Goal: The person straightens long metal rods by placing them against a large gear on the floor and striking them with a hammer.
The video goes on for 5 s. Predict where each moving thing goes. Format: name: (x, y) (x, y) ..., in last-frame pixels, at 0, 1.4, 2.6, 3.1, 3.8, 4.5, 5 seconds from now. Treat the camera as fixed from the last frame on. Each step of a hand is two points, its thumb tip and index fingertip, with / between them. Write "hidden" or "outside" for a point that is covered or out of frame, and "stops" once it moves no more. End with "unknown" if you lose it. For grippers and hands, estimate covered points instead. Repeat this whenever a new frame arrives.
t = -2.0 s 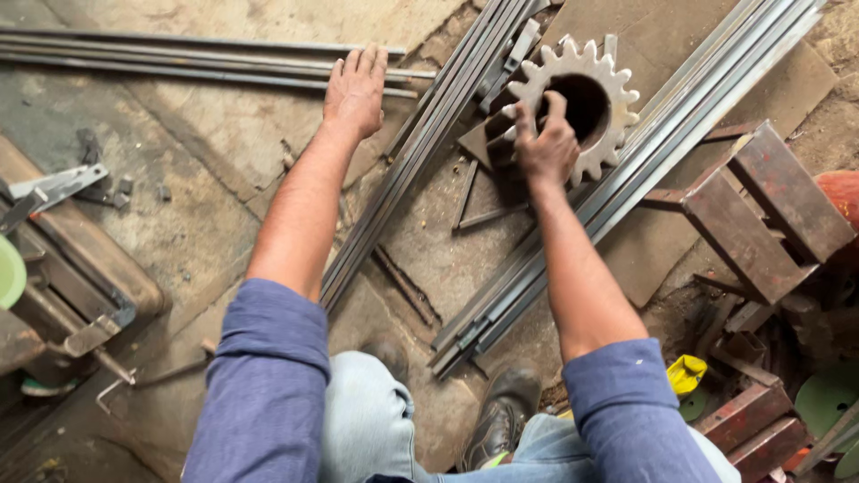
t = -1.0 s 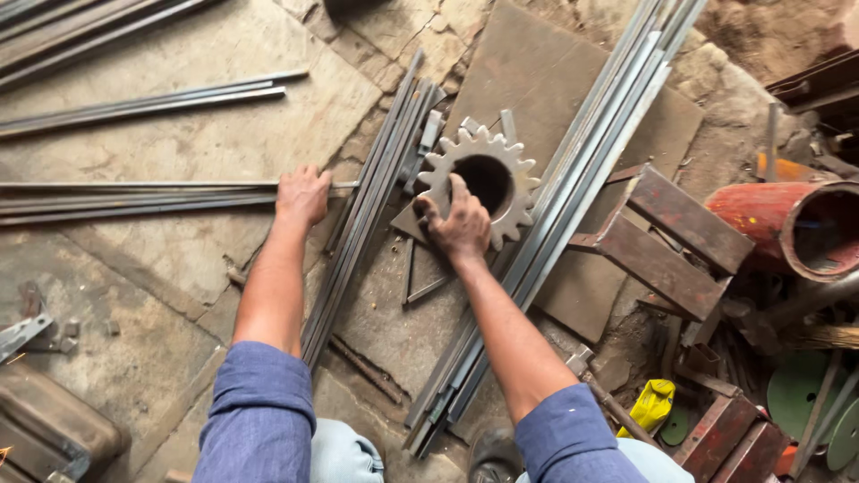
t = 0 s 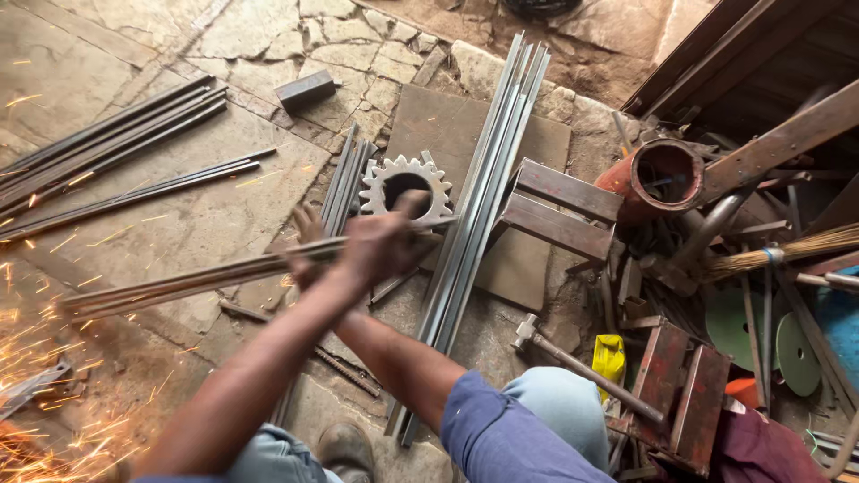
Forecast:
bundle of long metal rods: (255, 266) (306, 310) hidden hidden hidden hidden hidden
bundle of long metal rods: (134, 197) (134, 197) (134, 197) (134, 197) (100, 220) (90, 256) (79, 278)
left hand: (430, 233)/(419, 190) (303, 403)/(280, 400) (256, 266)/(228, 239) (234, 211)/(214, 179) (240, 209)/(228, 192) (228, 256)/(230, 255) (236, 273)/(230, 268)
right hand: (287, 267)/(314, 239) (336, 209)/(340, 213) (301, 220)/(308, 192) (303, 236)/(319, 198) (301, 231)/(319, 197) (304, 223)/(314, 193) (316, 254)/(309, 211)

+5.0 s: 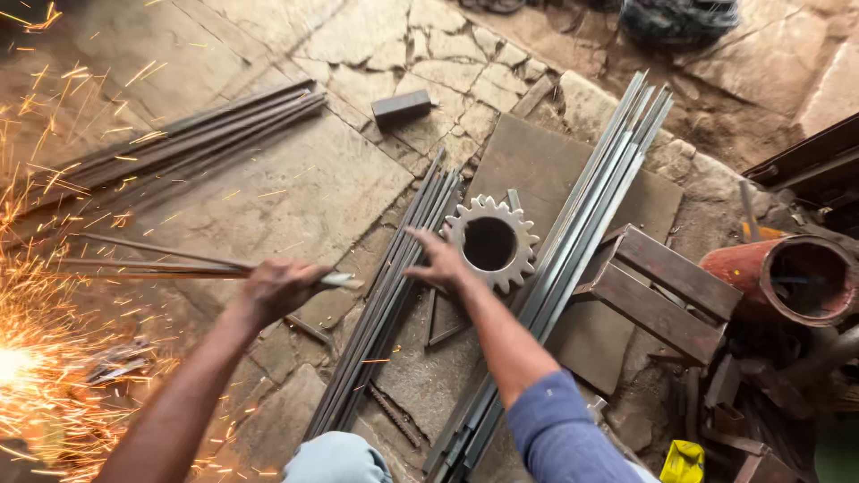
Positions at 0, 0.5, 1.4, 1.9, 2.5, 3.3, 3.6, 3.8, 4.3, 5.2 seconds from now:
bundle of long metal rods: (201, 267) (374, 345) (381, 346) hidden hidden hidden hidden hidden hidden hidden
long-handled hammer: hidden (623, 479) (623, 479) (623, 479) (623, 479) (639, 457) outside outside outside outside
long square metal rod: hidden hidden hidden hidden (276, 365) (291, 351) (311, 352) (308, 345) (283, 359) (317, 297)
short dark metal bar: (309, 330) (309, 330) (309, 330) (309, 330) (309, 330) (309, 330) (309, 330) (309, 330) (309, 330) (287, 329)
left hand: (332, 283)/(327, 275) (548, 352)/(567, 314) (334, 395)/(317, 387) (354, 396)/(333, 367) outside outside (325, 481)/(320, 461) (310, 442)/(304, 433) (279, 417)/(257, 394) (289, 351)/(293, 313)
right hand: (403, 272)/(405, 227) (406, 314)/(406, 318) (474, 242)/(460, 258) (457, 323)/(457, 297) (590, 318)/(585, 313) (600, 439)/(611, 422) (632, 464)/(638, 439) (651, 463)/(653, 433) outside (527, 478)/(527, 446)

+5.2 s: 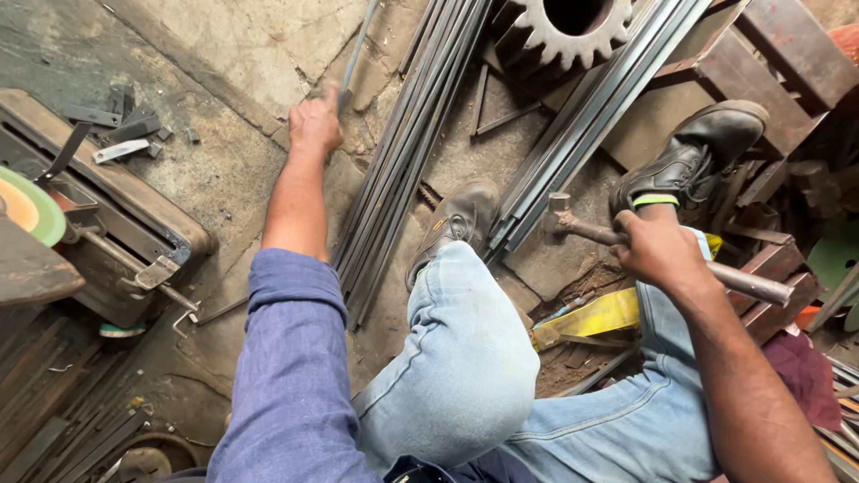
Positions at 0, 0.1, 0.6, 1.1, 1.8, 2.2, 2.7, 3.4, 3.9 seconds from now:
long-handled hammer: (664, 255) (666, 256) (663, 264) (617, 234) (559, 254) (556, 254) (557, 254) (558, 229) (560, 248)
long square metal rod: (354, 60) (354, 60) (354, 60) (354, 60) (388, 70) (421, 79) (595, 62) (752, 37) (740, 69)
short dark metal bar: (330, 97) (340, 96) (356, 120) (407, 111) hidden hidden hidden hidden hidden
left hand: (330, 129)/(327, 82) (333, 124)/(334, 81) (341, 140)/(344, 125) (414, 114)/(405, 101) (361, 164)/(353, 161) (389, 168)/(383, 172) (590, 111)/(594, 117) (722, 44)/(757, 58) (725, 96)/(774, 124)
right hand: (617, 249)/(620, 221) (614, 251)/(620, 224) (614, 249)/(624, 223) (594, 232)/(600, 207) (546, 245)/(571, 230) (541, 245)/(568, 231) (539, 243)/(567, 230) (524, 240)/(532, 233) (555, 241)/(549, 241)

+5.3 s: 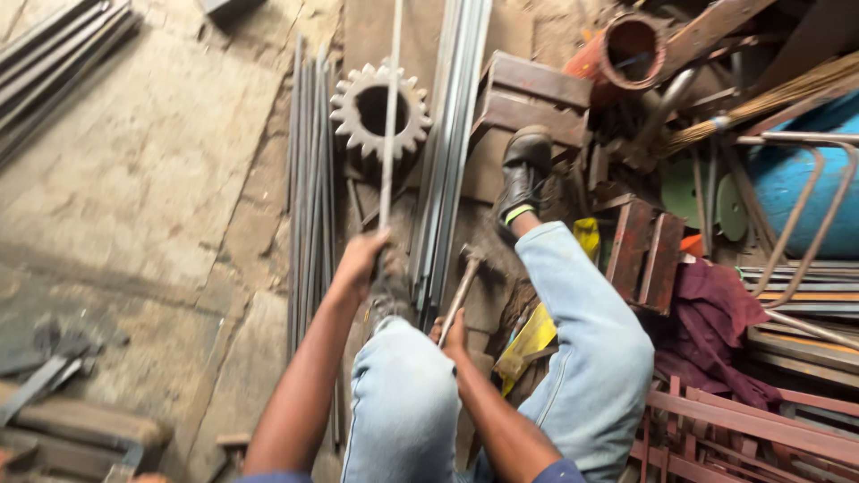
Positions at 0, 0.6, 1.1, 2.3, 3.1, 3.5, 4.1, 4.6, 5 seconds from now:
long-handled hammer: (454, 309) (467, 131) (443, 127) (441, 185) (445, 198) (458, 164) (453, 133) (445, 138) (484, 69)
long square metal rod: (391, 127) (400, 131) (396, 149) (451, 104) (393, 168) (395, 161) (388, 178) (377, 183) (364, 202)
left hand: (389, 227)/(396, 237) (391, 192)/(393, 201) (382, 222)/(385, 233) (448, 116)/(480, 127) (393, 175)/(392, 179) (370, 239)/(380, 244) (361, 270)/(370, 276) (346, 304)/(355, 311) (322, 328)/(325, 349)
right hand: (466, 301)/(437, 316) (468, 190)/(456, 192) (450, 181)/(454, 203) (448, 227)/(453, 246) (453, 223)/(456, 251) (467, 207)/(460, 228) (459, 175)/(459, 199) (457, 171)/(456, 197) (476, 96)/(464, 114)

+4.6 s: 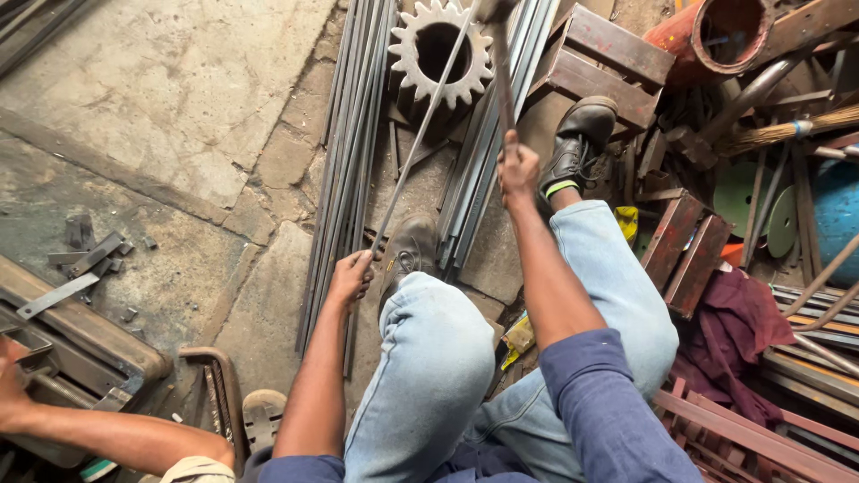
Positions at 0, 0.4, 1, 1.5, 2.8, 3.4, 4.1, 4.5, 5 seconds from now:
long-handled hammer: (506, 94) (575, 19) (486, 148) (484, 124) (492, 158) (519, 102) (495, 148) (485, 116) (485, 109)
long square metal rod: (421, 131) (404, 149) (419, 98) (514, 91) (442, 99) (446, 96) (444, 106) (511, 88) (563, 66)
left hand: (369, 253)/(376, 260) (341, 271)/(341, 293) (377, 217)/(377, 215) (507, 153)/(536, 137) (400, 205)/(410, 224) (412, 185)/(413, 200) (400, 206)/(407, 218) (498, 147)/(517, 167) (560, 92)/(593, 110)
right hand: (511, 134)/(503, 162) (558, 50)/(536, 70) (477, 186)/(490, 193) (489, 193)/(499, 199) (484, 195)/(488, 207) (519, 161)/(501, 182) (499, 175)/(496, 205) (489, 185)/(493, 202) (484, 195)/(492, 201)

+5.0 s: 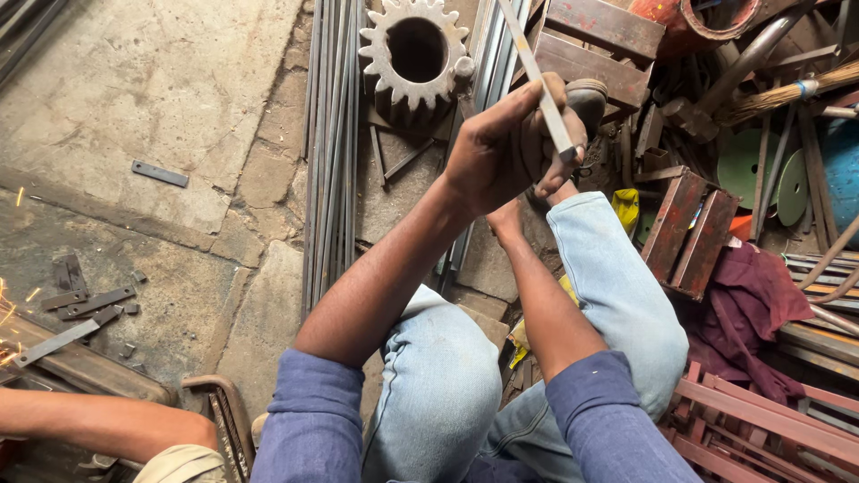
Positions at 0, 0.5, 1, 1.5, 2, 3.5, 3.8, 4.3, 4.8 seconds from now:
long-handled hammer: (470, 107) (482, 149) (501, 74) (471, 121) (461, 116) (468, 114) (456, 74) (453, 85) (457, 84)
long square metal rod: (526, 56) (445, 116) (430, 91) (422, 59) (263, 31) (444, 80) (522, 40) (524, 42) (530, 46)
left hand: (527, 83)/(563, 98) (445, 94)/(468, 104) (400, 184)/(396, 186) (387, 180)/(381, 181) outside (433, 157)/(445, 160) (534, 101)/(546, 105) (529, 132)/(557, 88) (535, 139)/(572, 115)
right hand: (479, 193)/(488, 198) (488, 174)/(486, 204) (503, 137)/(491, 160) (481, 149)/(482, 179) (473, 140)/(477, 173) (478, 139)/(482, 174) (476, 147)/(482, 155) (468, 154)/(472, 167) (476, 149)/(478, 165)

